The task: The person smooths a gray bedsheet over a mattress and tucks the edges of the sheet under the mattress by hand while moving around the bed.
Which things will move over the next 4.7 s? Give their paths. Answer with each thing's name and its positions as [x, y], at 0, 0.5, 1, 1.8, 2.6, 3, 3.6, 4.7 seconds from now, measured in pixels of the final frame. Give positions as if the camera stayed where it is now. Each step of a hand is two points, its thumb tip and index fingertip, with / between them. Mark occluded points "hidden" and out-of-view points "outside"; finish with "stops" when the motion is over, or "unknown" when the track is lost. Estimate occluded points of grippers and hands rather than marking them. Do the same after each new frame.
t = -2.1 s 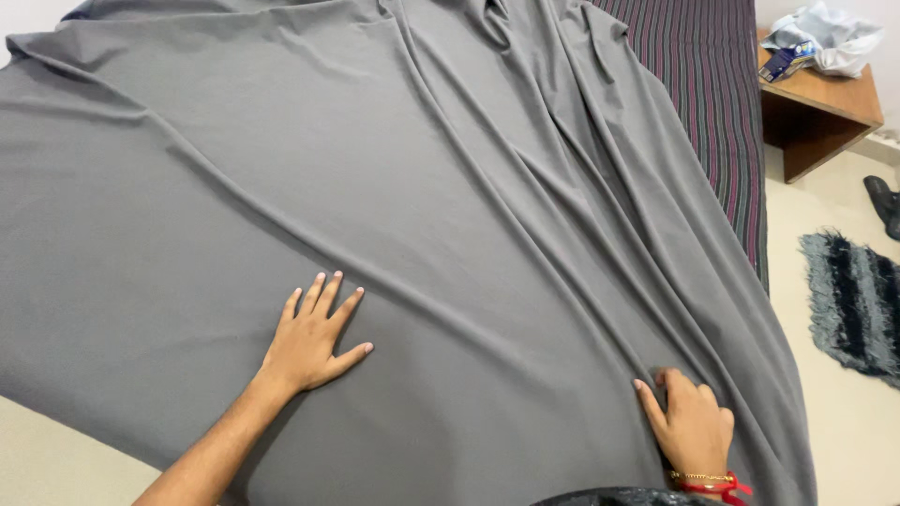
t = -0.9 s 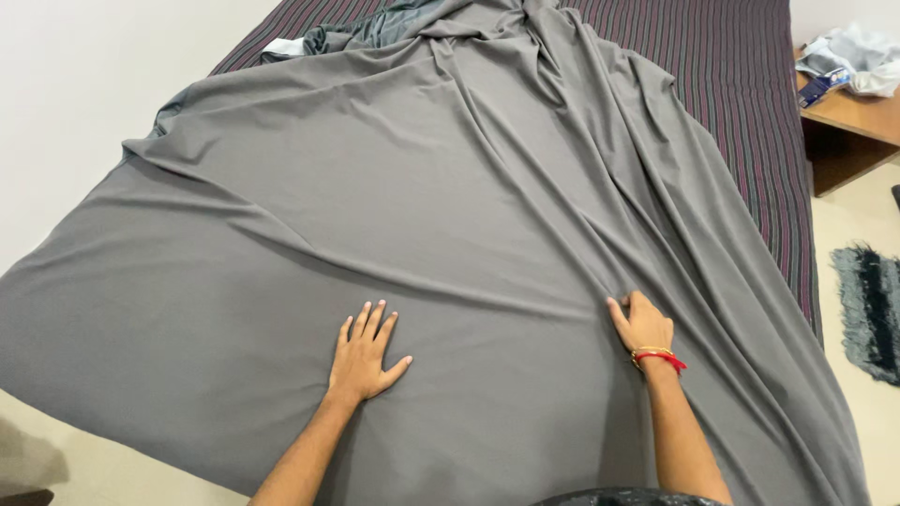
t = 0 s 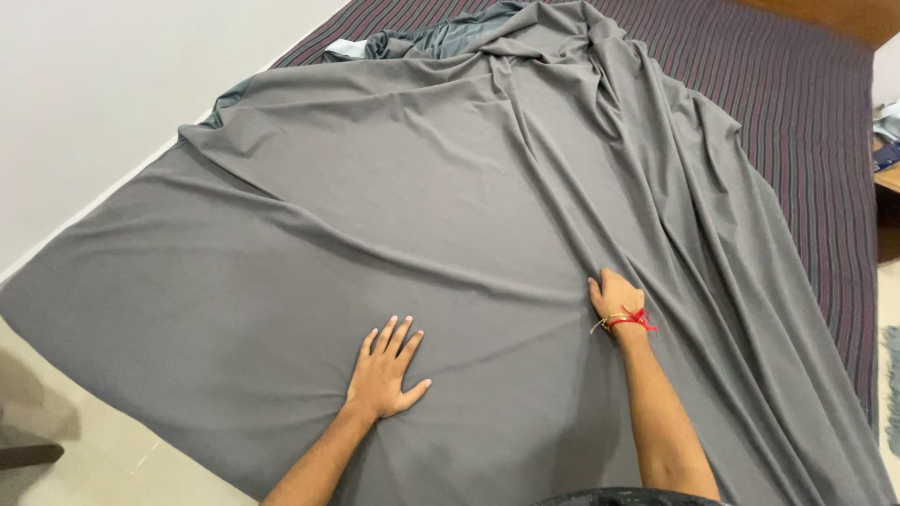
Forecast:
gray bedsheet: [492, 246] [503, 243] [501, 244] [503, 237] [486, 250] [473, 249] [471, 250] [530, 231]
left hand: [428, 382]/[418, 332] [429, 384]/[422, 332] [431, 385]/[422, 333] [431, 390]/[422, 337] [426, 391]/[419, 339] [423, 389]/[419, 336] [428, 387]/[428, 334] [577, 342]/[575, 301]
right hand: [595, 280]/[610, 283] [597, 264]/[613, 261] [486, 272]/[494, 250] [489, 245]/[500, 235] [520, 322]/[544, 288] [590, 313]/[600, 295] [695, 355]/[702, 360] [827, 388]/[860, 391]

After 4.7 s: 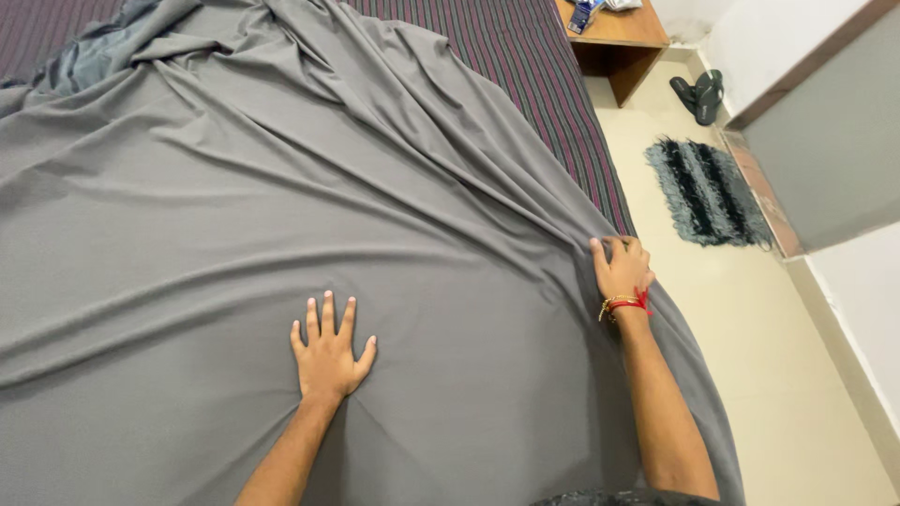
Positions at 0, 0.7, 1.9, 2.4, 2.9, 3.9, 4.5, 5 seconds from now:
gray bedsheet: [281, 246] [305, 234] [366, 208] [277, 273] [238, 294] [169, 244] [165, 209] [102, 216]
left hand: [371, 339]/[350, 300] [366, 339]/[345, 299] [474, 326]/[470, 285] [464, 327]/[455, 294] [148, 445]/[106, 413] [34, 457]/outside [41, 449]/outside outside
right hand: [585, 252]/[607, 240] [652, 283]/[674, 290] [692, 366]/[707, 373] [602, 396]/[623, 355] [326, 443]/[330, 373] [249, 380]/[261, 315] [102, 344]/[118, 272] [66, 291]/[83, 245]

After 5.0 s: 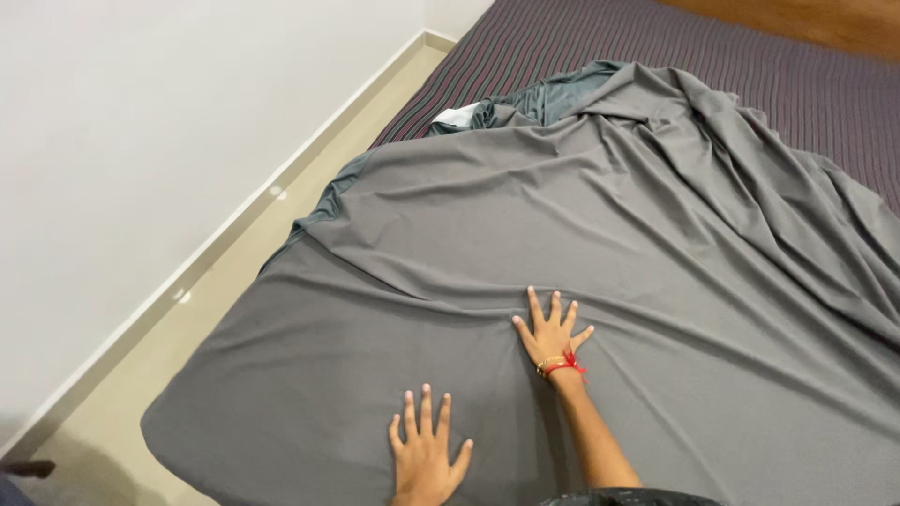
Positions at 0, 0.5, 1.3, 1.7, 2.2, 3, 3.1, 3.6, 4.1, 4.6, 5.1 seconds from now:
gray bedsheet: [591, 288] [569, 257] [537, 186] [530, 185] [529, 185] [519, 175] [518, 178] [513, 178] [534, 200] [551, 214] [550, 222]
left hand: [468, 439]/[448, 389] [356, 247]/[333, 222] [330, 173]/[323, 164] [336, 172]/[327, 162] [347, 173]/[333, 159] [316, 180]/[308, 181] [314, 182]/[305, 186] [305, 180]/[301, 182] [313, 187]/[313, 186] [272, 280]/[244, 276] [240, 328]/[203, 313]
right hand: [514, 319]/[533, 288] [505, 257]/[522, 252] [467, 215]/[493, 184] [459, 159]/[464, 158] [440, 155]/[444, 146] [349, 191]/[355, 154] [346, 178]/[355, 147] [364, 216]/[380, 175] [388, 258]/[409, 213] [394, 260]/[414, 216] [394, 258]/[417, 216]

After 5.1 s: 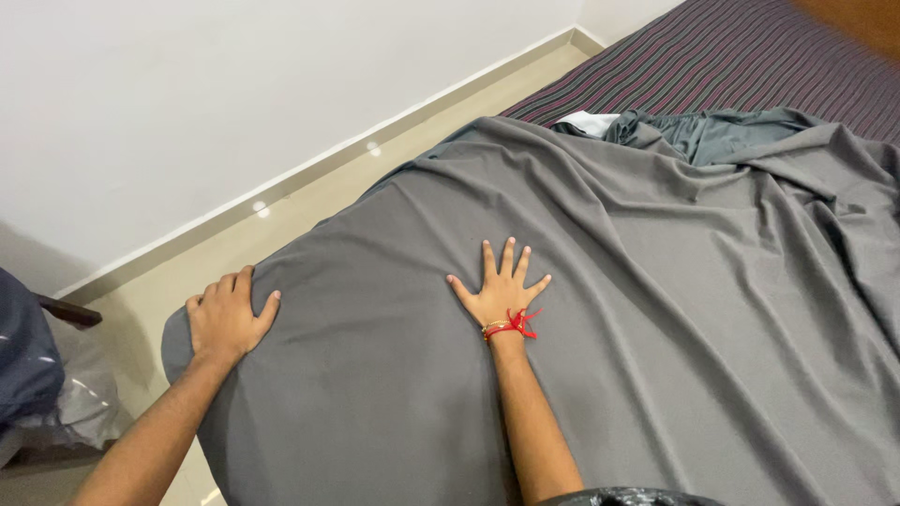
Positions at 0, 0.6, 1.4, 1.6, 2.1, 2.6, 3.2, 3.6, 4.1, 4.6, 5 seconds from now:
gray bedsheet: [640, 309] [571, 344] [551, 447] [538, 440] [542, 431] [595, 404] [558, 429] [562, 428] [556, 450] [556, 463] [583, 444]
left hand: [275, 298]/[247, 269] [279, 286]/[248, 262] [227, 281]/[229, 287] [227, 284]/[228, 289] [242, 333]/[249, 332] [249, 331]/[254, 321] [233, 309]/[274, 304] [233, 293]/[275, 284] [219, 304]/[215, 294] [321, 471]/[327, 459] [346, 452]/[337, 448]
right hand: [448, 281]/[489, 244] [446, 300]/[473, 270] [278, 486]/[296, 479] [270, 485]/[286, 474] [270, 479]/[278, 477] outside/[295, 499] [317, 470]/[320, 474] [326, 469]/[340, 436] outside outside outside

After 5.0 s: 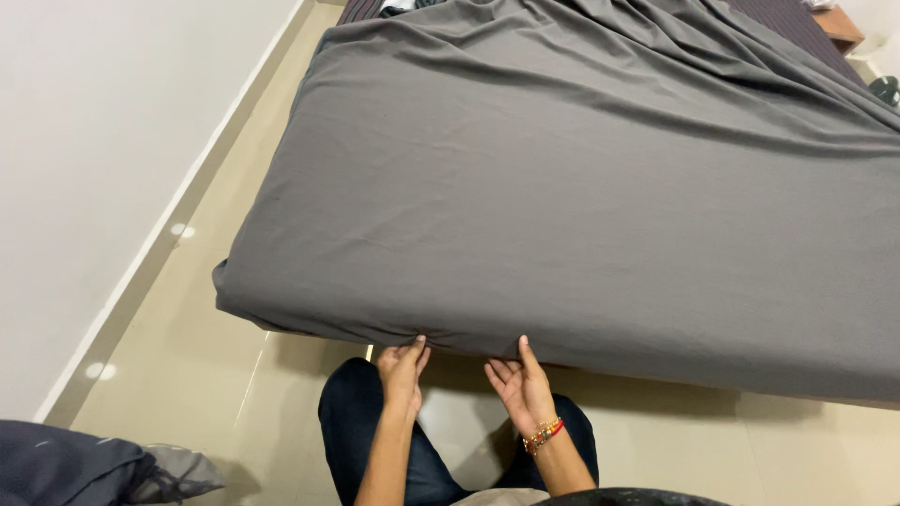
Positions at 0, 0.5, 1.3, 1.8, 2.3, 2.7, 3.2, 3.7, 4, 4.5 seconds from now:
gray bedsheet: [548, 162] [550, 172] [535, 154] [535, 142] [516, 143] [521, 141] [531, 138] [545, 144] [542, 142] [550, 150]
left hand: [422, 339]/[412, 346] [449, 351]/[443, 354] [280, 327]/[271, 270] [222, 284]/[238, 290] [224, 313]/[230, 312] [277, 256]/[237, 239] [387, 309]/[375, 263] [402, 316]/[410, 285] [398, 307]/[410, 288] [485, 317]/[463, 267]
right hand: [526, 344]/[505, 345] [570, 355]/[556, 361] [480, 327]/[484, 309] [433, 319]/[431, 278] [412, 329]/[405, 275] [413, 316]/[415, 289] [488, 321]/[492, 308] [501, 351]/[496, 296] [505, 323]/[491, 303] [549, 368]/[560, 289]

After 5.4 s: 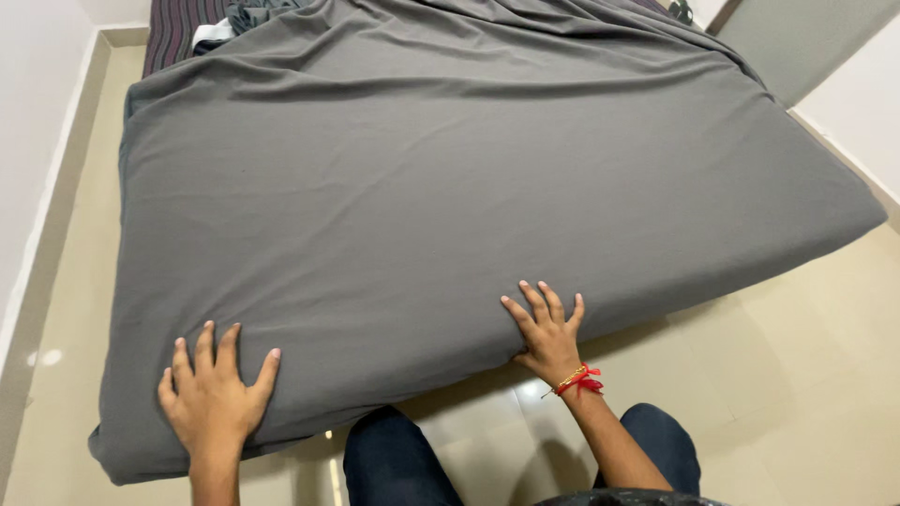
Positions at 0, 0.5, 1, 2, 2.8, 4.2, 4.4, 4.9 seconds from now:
gray bedsheet: [429, 169] [451, 176] [522, 157] [473, 161] [442, 149] [428, 146] [432, 138] [508, 149]
left hand: [273, 355]/[230, 328] [456, 343]/[427, 303] [510, 346]/[516, 288] [290, 364]/[226, 362] [183, 456]/[187, 445] [322, 409]/[314, 404] [316, 379]/[299, 385] [317, 398]/[302, 423]
right hand: [512, 360]/[503, 297] [578, 335]/[588, 286] [569, 312]/[577, 287] [488, 315]/[490, 276] [489, 309]/[492, 274] [494, 327]/[497, 277] [498, 346]/[493, 279] [501, 346]/[502, 284]

